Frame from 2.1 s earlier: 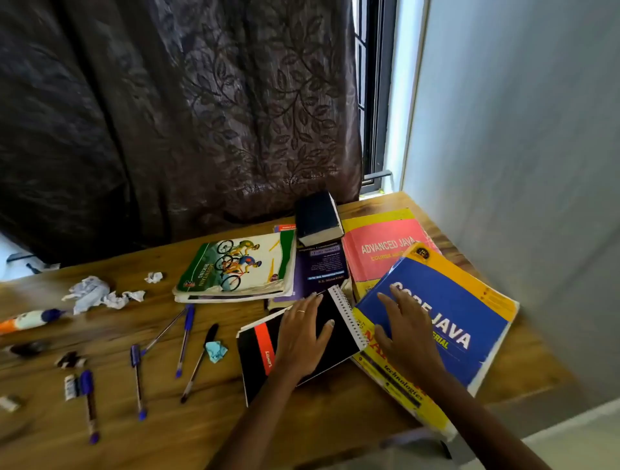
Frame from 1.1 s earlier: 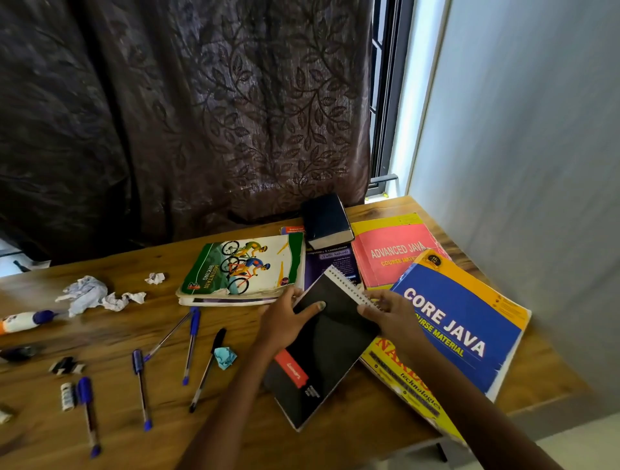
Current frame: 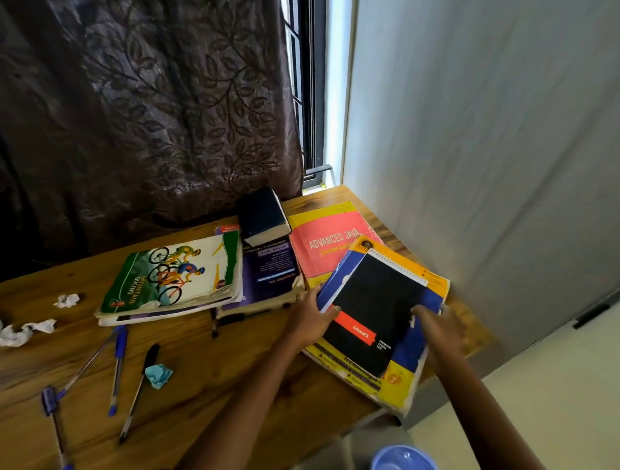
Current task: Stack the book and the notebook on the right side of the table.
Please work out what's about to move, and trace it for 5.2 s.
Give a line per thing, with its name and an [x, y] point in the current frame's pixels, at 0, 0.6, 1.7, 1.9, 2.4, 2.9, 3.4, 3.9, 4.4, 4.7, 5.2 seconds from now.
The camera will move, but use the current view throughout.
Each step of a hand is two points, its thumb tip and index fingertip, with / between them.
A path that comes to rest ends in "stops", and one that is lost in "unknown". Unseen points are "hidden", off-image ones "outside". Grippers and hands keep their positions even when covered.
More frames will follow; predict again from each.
black spiral notebook with red stripe: [374, 312] [377, 313] [375, 336] [375, 336] [375, 336] [375, 336] [375, 336] [375, 336] [375, 336] [375, 336] [383, 340]
blue and yellow Core Java book: [399, 344] [402, 346] [403, 393] stops
green Mountain Biking notebook bundle: [172, 276] [172, 276] [172, 276] [172, 276] [172, 276] [174, 276] [168, 274] [175, 209] [231, 246] [281, 278] [297, 290]
left hand: [339, 304]/[320, 282] [339, 302]/[321, 279] [302, 311]/[299, 291] [254, 306]/[247, 283] [203, 306]/[200, 269] [203, 296]/[206, 271] [205, 291]/[200, 266] [139, 225]/[116, 209] [199, 206]/[202, 204] [255, 239]/[256, 235] [279, 243]/[279, 238]
right hand: [414, 305]/[422, 305] [406, 334]/[412, 330] [389, 343]/[391, 343] [317, 325]/[320, 308] [258, 317]/[255, 304] [233, 273]/[238, 280] [217, 270]/[218, 267] [197, 188]/[183, 178] [271, 180]/[261, 167] [337, 216]/[335, 204] [395, 332]/[428, 310]

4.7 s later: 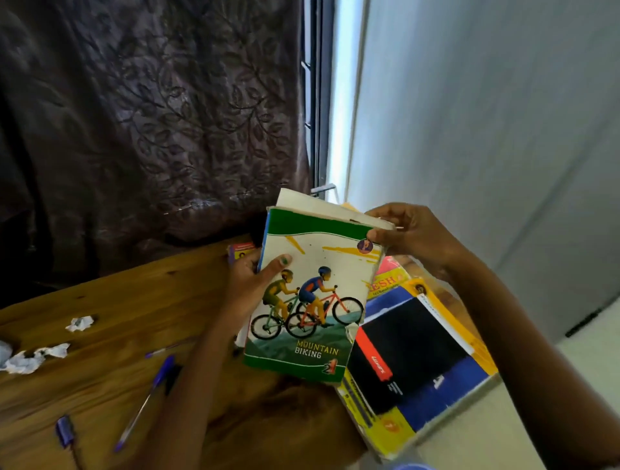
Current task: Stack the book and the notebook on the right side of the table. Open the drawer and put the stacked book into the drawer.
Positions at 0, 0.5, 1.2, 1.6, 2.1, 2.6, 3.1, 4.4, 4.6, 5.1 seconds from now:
black spiral notebook with red stripe: [407, 351] [404, 351] [525, 330] [500, 292] [385, 336] [403, 347] [407, 346] [417, 341] stops
green Mountain Biking notebook bundle: [312, 293] [327, 304] [372, 322] [365, 354] [349, 391] [372, 410] [379, 410] [364, 393] stops
left hand: [285, 256]/[286, 252] [307, 259]/[307, 254] [380, 273]/[378, 271] [374, 282]/[375, 279] [330, 347]/[297, 341] [368, 361]/[324, 343] [364, 361]/[316, 344] outside/[336, 449] outside/[335, 449] outside
right hand: [366, 232]/[363, 221] [414, 344]/[442, 321] [539, 309]/[557, 298] [544, 280]/[551, 269] [417, 309]/[434, 294] [435, 323]/[448, 308] [450, 320]/[458, 308] [435, 419]/[396, 429] [457, 450]/[420, 461] outside

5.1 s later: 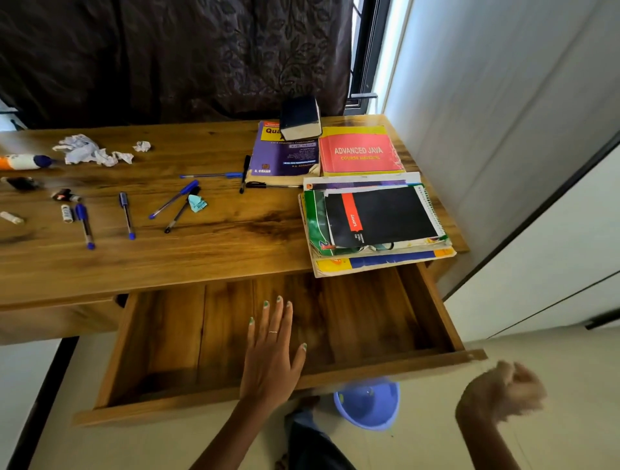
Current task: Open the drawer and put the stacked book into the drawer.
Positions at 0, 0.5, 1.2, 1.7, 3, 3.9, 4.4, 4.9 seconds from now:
black spiral notebook with red stripe: [382, 217] [382, 217] [382, 217] [386, 222] [350, 301] [310, 316] [302, 320] [300, 315]
blue and yellow Core Java book: [386, 260] [386, 260] [386, 260] [380, 262] [271, 274] [257, 395] [291, 401] [242, 292]
green Mountain Biking notebook bundle: [318, 225] [318, 225] [318, 225] [330, 249] [342, 370] [303, 377] [302, 379] [302, 365]
wooden drawer: [281, 349] [285, 358] [302, 329] stops
left hand: [303, 346]/[287, 310] [315, 375]/[299, 333] [367, 200]/[353, 175] [367, 209]/[351, 183] [304, 318]/[267, 295] [277, 334]/[250, 320] [270, 346]/[249, 343] [266, 313]/[257, 295]
right hand: [507, 365]/[509, 363] [377, 362]/[379, 359] [381, 248]/[385, 259] [376, 241]/[392, 259] [368, 308]/[364, 291] [335, 330]/[333, 322] [323, 333]/[335, 294] [335, 309]/[332, 303]

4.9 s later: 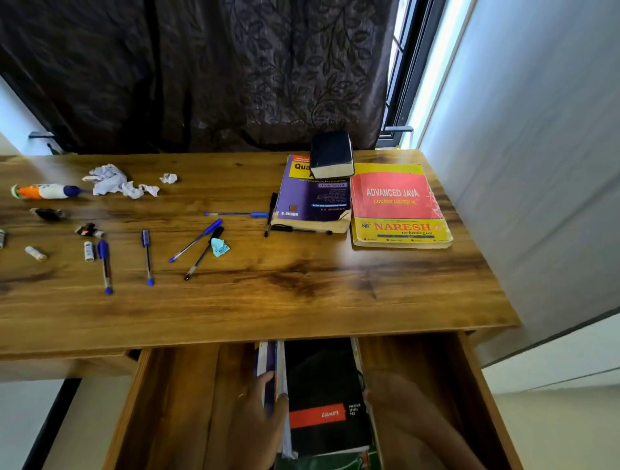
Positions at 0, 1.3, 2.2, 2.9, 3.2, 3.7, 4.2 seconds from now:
black spiral notebook with red stripe: [325, 392] hidden hidden [320, 358] stops
small thick dark blue book: [331, 154] [332, 152] [316, 200] [286, 278] [287, 274] stops
left hand: [287, 388]/[277, 363] [332, 260]/[317, 245] [297, 246]/[283, 234] [281, 282]/[247, 255] [274, 279]/[255, 248] [274, 285]/[257, 250] [274, 286]/[255, 247]
right hand: [364, 388]/[360, 377] [336, 172]/[360, 172] [328, 196]/[342, 187] [342, 218]/[348, 216] [330, 207]/[338, 210] [313, 215]/[334, 210] [319, 201]/[328, 197]

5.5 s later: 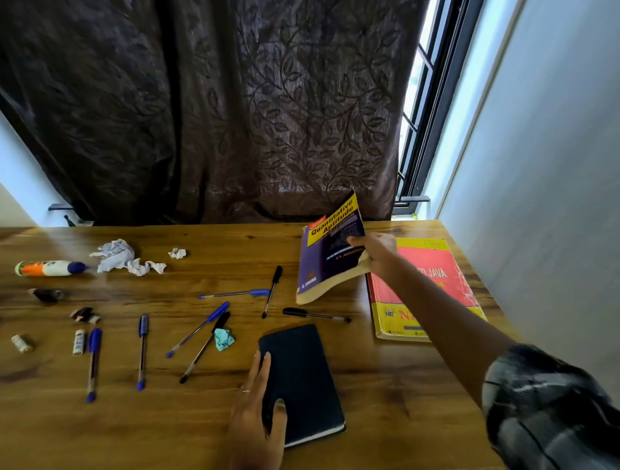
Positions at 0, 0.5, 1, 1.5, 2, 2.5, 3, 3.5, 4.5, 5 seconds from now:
purple Quantitative Aptitude book: [331, 248] [430, 287] [429, 289] [435, 293] [447, 354] [446, 350] [446, 350] [444, 354] outside outside
pink and yellow Advanced Java book: [426, 286] [426, 286] [426, 286] [403, 292] [395, 353] [378, 347] [378, 347] [378, 340] [472, 452] outside
left hand: [282, 404]/[269, 353] [279, 403]/[268, 353] [372, 343]/[357, 310] [426, 329]/[378, 307] [436, 448]/[407, 400] outside outside [432, 418]/[390, 376] outside outside
right hand: [346, 244]/[351, 238] [464, 309]/[465, 313] [457, 310]/[469, 323] [459, 316]/[475, 327] [515, 396]/[539, 395] outside outside [491, 369]/[512, 370] outside outside

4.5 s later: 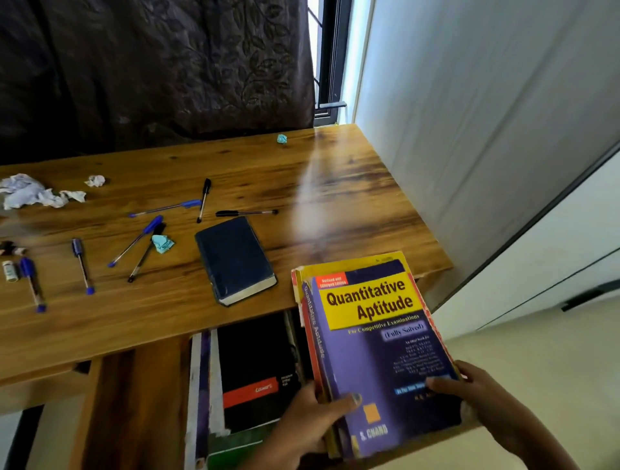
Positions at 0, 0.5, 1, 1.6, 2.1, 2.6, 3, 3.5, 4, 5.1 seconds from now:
green Mountain Biking notebook bundle: [237, 446] [237, 446] [237, 446] [237, 446] [237, 446] [253, 438] [241, 440] stops
small thick dark blue book: [235, 260] [235, 260] [235, 260] [235, 260] [235, 260] [235, 260] [235, 260] [240, 265] [313, 329] [368, 342]
purple Quantitative Aptitude book: [378, 354] [383, 391] [373, 380] [350, 344] [355, 344] [349, 350] stops
pink and yellow Advanced Java book: [358, 264] [352, 294] [307, 365] [298, 340] [303, 340] [306, 360] stops
left hand: [362, 395]/[343, 382] [362, 440]/[336, 385] [360, 417]/[343, 389] [338, 378]/[329, 355] [325, 368]/[320, 345] [229, 351]/[195, 376] [219, 325]/[200, 319] [242, 288]/[235, 277] [317, 372]/[296, 347] [353, 359]/[335, 337]
right hand: [429, 395]/[423, 373] [435, 458]/[427, 419] [419, 393]/[422, 384] [379, 349]/[377, 329] [374, 376]/[377, 347] [314, 317]/[309, 316] [264, 262]/[268, 245] [256, 281]/[257, 268] [349, 351]/[353, 343] [391, 357]/[397, 340]

